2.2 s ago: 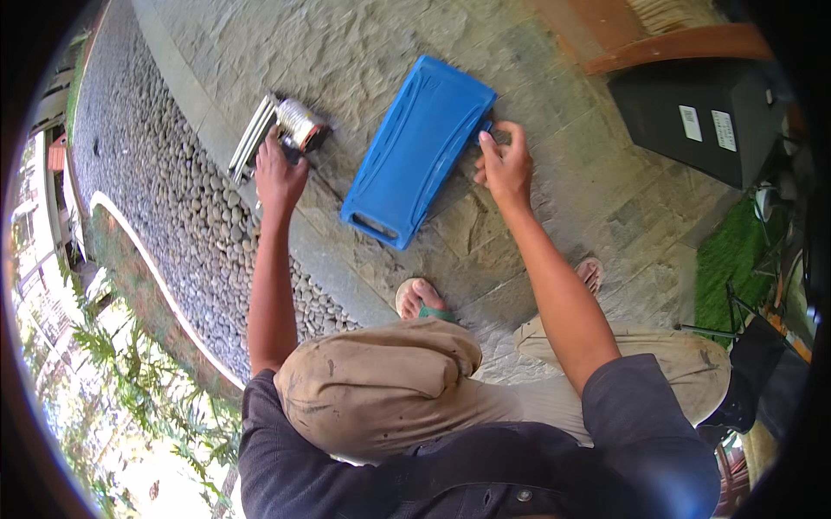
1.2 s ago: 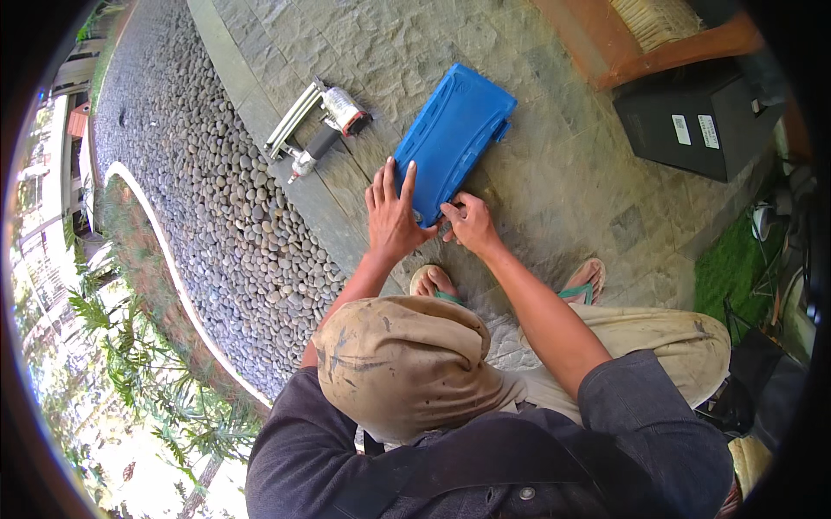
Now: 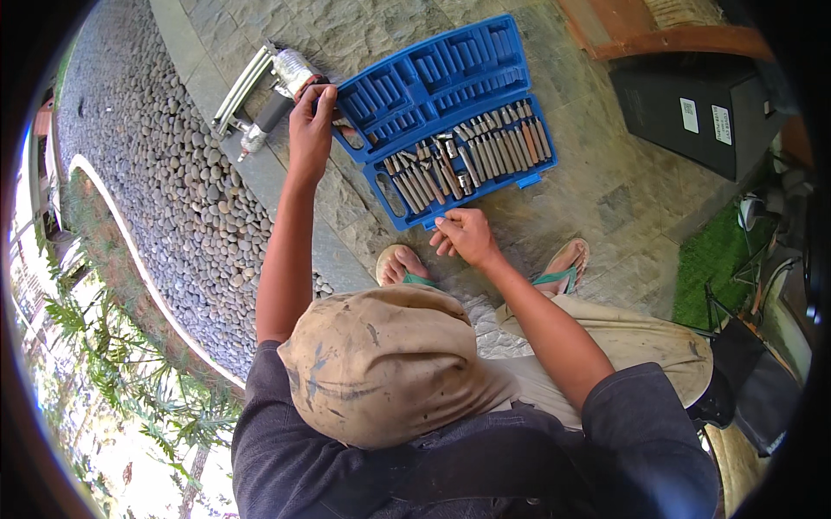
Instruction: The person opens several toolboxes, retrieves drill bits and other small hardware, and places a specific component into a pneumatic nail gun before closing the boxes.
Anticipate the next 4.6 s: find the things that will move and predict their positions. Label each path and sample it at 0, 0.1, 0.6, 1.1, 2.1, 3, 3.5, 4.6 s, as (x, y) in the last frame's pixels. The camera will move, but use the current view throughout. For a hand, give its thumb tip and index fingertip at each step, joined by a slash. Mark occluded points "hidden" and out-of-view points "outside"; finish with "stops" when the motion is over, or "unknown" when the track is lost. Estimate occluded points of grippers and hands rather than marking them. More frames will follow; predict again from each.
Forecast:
silver pneumatic nail gun: (280, 82) (280, 82) (280, 82) (282, 80) (342, 170) (388, 172) (372, 130) (339, 96)
short steel bit: (526, 108) (526, 108) (526, 108) (526, 108) (525, 107) (357, 92) (547, 103) (543, 108)
left hand: (328, 87)/(342, 89) (337, 89)/(338, 93) (282, 103)/(265, 95) (287, 111)/(271, 87) (317, 157)/(314, 142) (392, 165)/(359, 138) (388, 147)/(348, 111) (354, 124)/(334, 99)
right hand: (436, 220)/(436, 232) (438, 222)/(440, 236) (461, 222)/(471, 234) (402, 171)/(392, 134) (531, 114)/(535, 106) (371, 92)/(362, 74) (549, 110)/(552, 103) (544, 115)/(546, 111)

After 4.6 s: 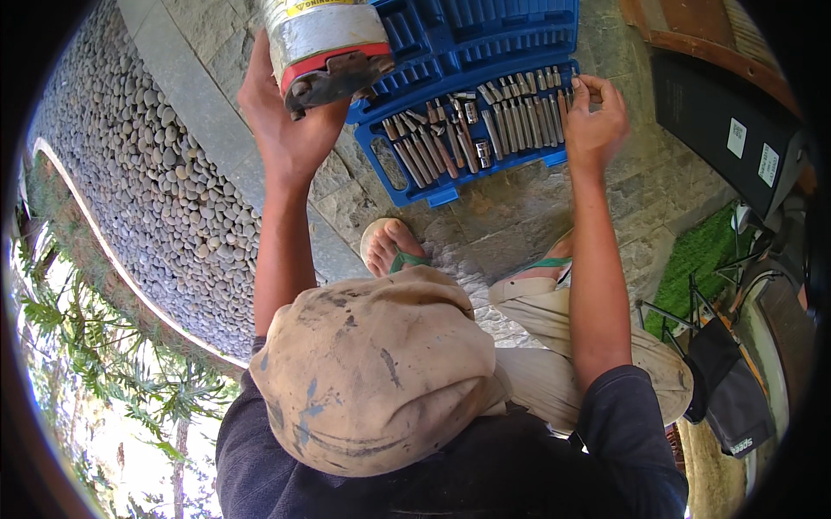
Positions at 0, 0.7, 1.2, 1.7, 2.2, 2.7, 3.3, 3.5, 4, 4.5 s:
silver pneumatic nail gun: (325, 32) (303, 35) (285, 39) (281, 40) (285, 40) (279, 40) (267, 39) (269, 39) (259, 41) (269, 48)
left hand: (344, 72)/(317, 36) (339, 74)/(315, 44) (324, 80)/(310, 55) (331, 75)/(319, 54) (335, 76)/(319, 52) (330, 73)/(320, 54) (324, 66)/(304, 46) (325, 65)/(305, 45) (324, 60)/(320, 63) (327, 82)/(307, 57)
right hand: (576, 85)/(580, 82) (576, 87)/(581, 82) (582, 86)/(585, 80) (572, 82)/(574, 77) (568, 87)/(569, 80) (557, 84)/(564, 74) (604, 93)/(605, 83) (619, 101)/(619, 93) (576, 114)/(582, 110) (580, 123)/(588, 114)

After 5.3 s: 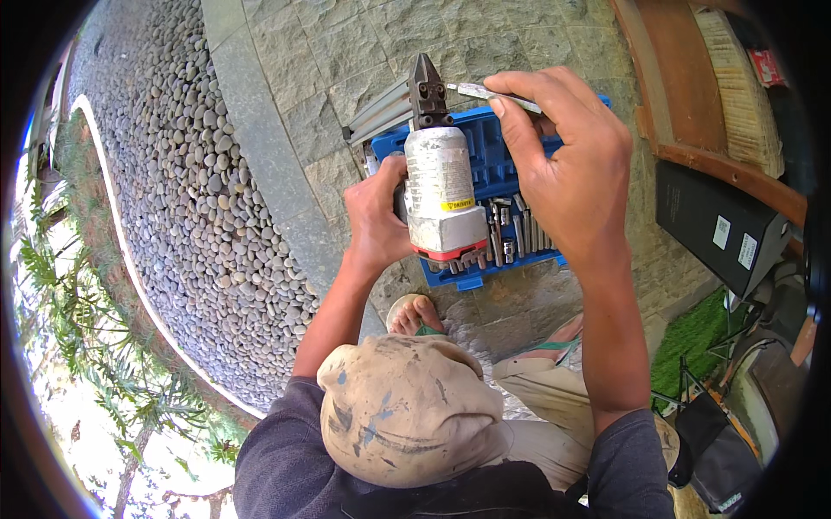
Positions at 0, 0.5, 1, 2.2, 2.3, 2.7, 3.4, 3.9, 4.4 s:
silver pneumatic nail gun: (439, 182) (441, 185) (415, 179) (341, 145) (340, 146) (341, 145) (306, 133) (318, 134) (308, 130)
long steel bit: (493, 96) (462, 87) (625, 162) (591, 214) (587, 220) stops
left hand: (452, 211)/(417, 159) (455, 213)/(419, 172) (438, 198)/(403, 157) (386, 170)/(377, 150) (387, 169)/(377, 150) (386, 167)/(380, 153) (373, 151)/(359, 129) (377, 143)/(367, 123) (391, 132)/(353, 93)
right hand: (505, 105)/(504, 88) (499, 91)/(482, 74) (639, 173)/(637, 163) (591, 227)/(594, 219) (580, 231)/(583, 223) (557, 231)/(557, 223) (506, 258)/(504, 239) (486, 258)/(481, 238) (484, 273)/(476, 253)

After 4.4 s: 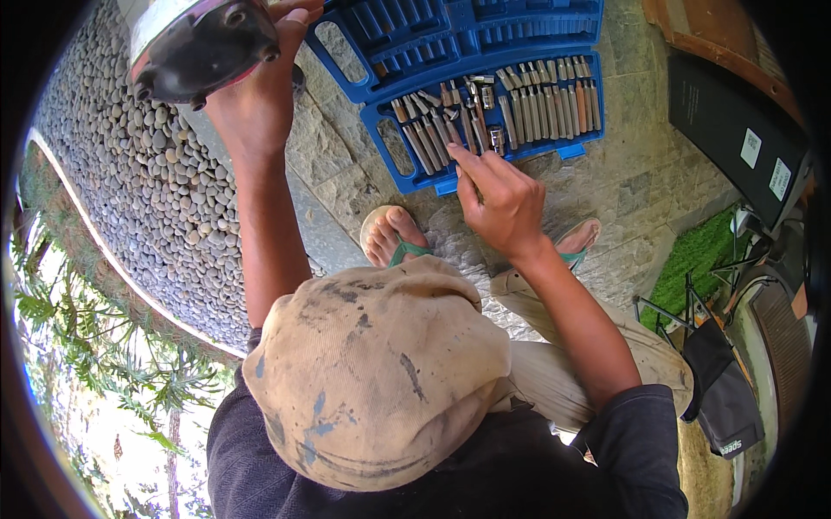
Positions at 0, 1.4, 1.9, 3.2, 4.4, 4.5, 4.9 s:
silver pneumatic nail gun: (197, 36) (194, 41) (206, 43) (404, 72) (284, 69) (256, 63) (235, 44)
short steel bit: hidden hidden (474, 109) outside (498, 37) (495, 87) (477, 123)
left hand: (305, 3)/outside (290, 15)/outside (303, 25)/outside (418, 104)/(364, 44) (314, 60)/(297, 33) (317, 45)/(292, 24) (321, 40)/(296, 15)
right hand: (468, 172)/(456, 147) (479, 139)/(474, 104) (478, 110)/(482, 96) outside (509, 33)/(516, 35) (502, 87)/(511, 88) (486, 138)/(493, 132)

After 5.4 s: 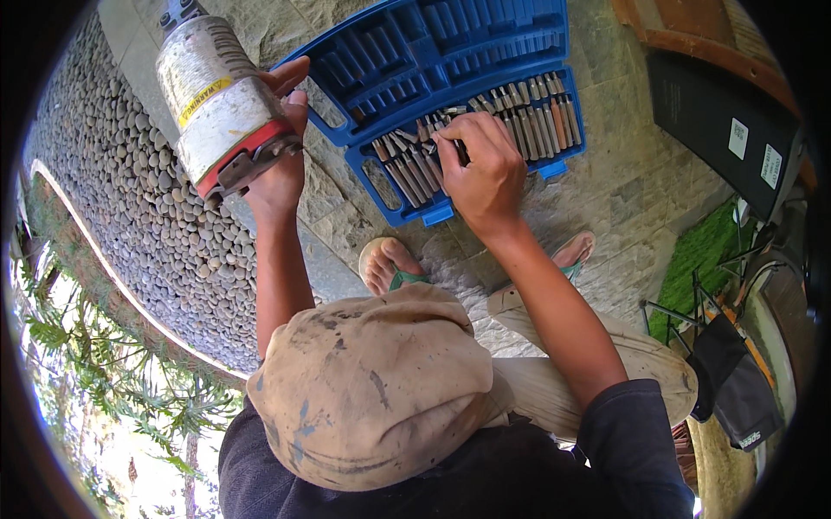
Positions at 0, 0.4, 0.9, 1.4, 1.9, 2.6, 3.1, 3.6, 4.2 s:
silver pneumatic nail gun: (218, 99) (214, 107) (213, 110) (203, 109) (191, 111) (209, 110) (217, 117) (178, 128) (172, 130)
left hand: (296, 93)/(276, 69) (291, 98)/(268, 77) (290, 93)/(266, 74) (282, 95)/(263, 79) (276, 96)/(254, 77) (292, 105)/(263, 71) (289, 108)/(260, 81) (260, 113)/(236, 89) (254, 112)/(235, 89)
right hand: (443, 138)/(451, 137) (486, 141)/(487, 131) (495, 155)/(495, 144) (512, 168)/(517, 160) (514, 180)/(518, 172) (585, 154)/(590, 145) (595, 146)/(603, 137) (587, 145)/(592, 137) (571, 136)/(579, 128)

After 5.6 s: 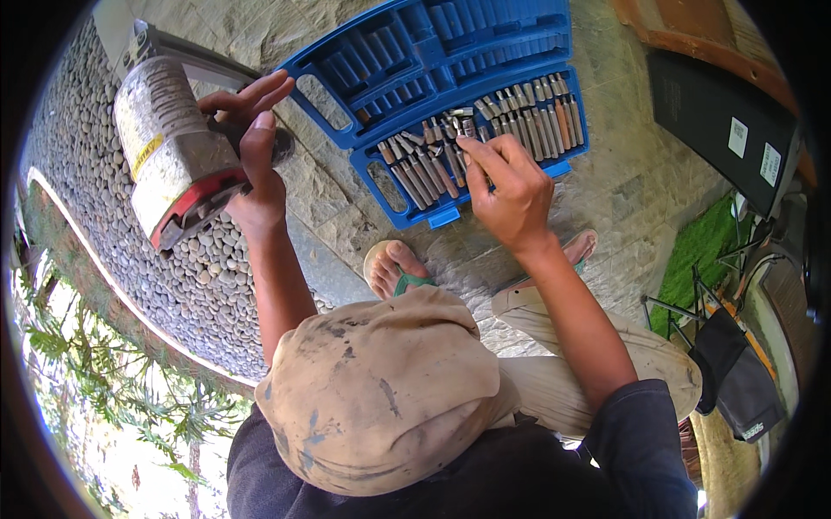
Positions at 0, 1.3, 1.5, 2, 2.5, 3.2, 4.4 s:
left hand: (260, 117)/(236, 92) (260, 121)/(237, 93) (262, 119)/(239, 93) (260, 115)/(235, 94) (257, 110)/(227, 79) (255, 110)/(221, 81) (257, 110)/(228, 84)
right hand: (475, 161)/(466, 142) (446, 234)/(434, 220) (459, 222)/(453, 210) (478, 205)/(479, 197) (485, 200)/(488, 180) (492, 194)/(497, 185) (493, 175)/(491, 163)

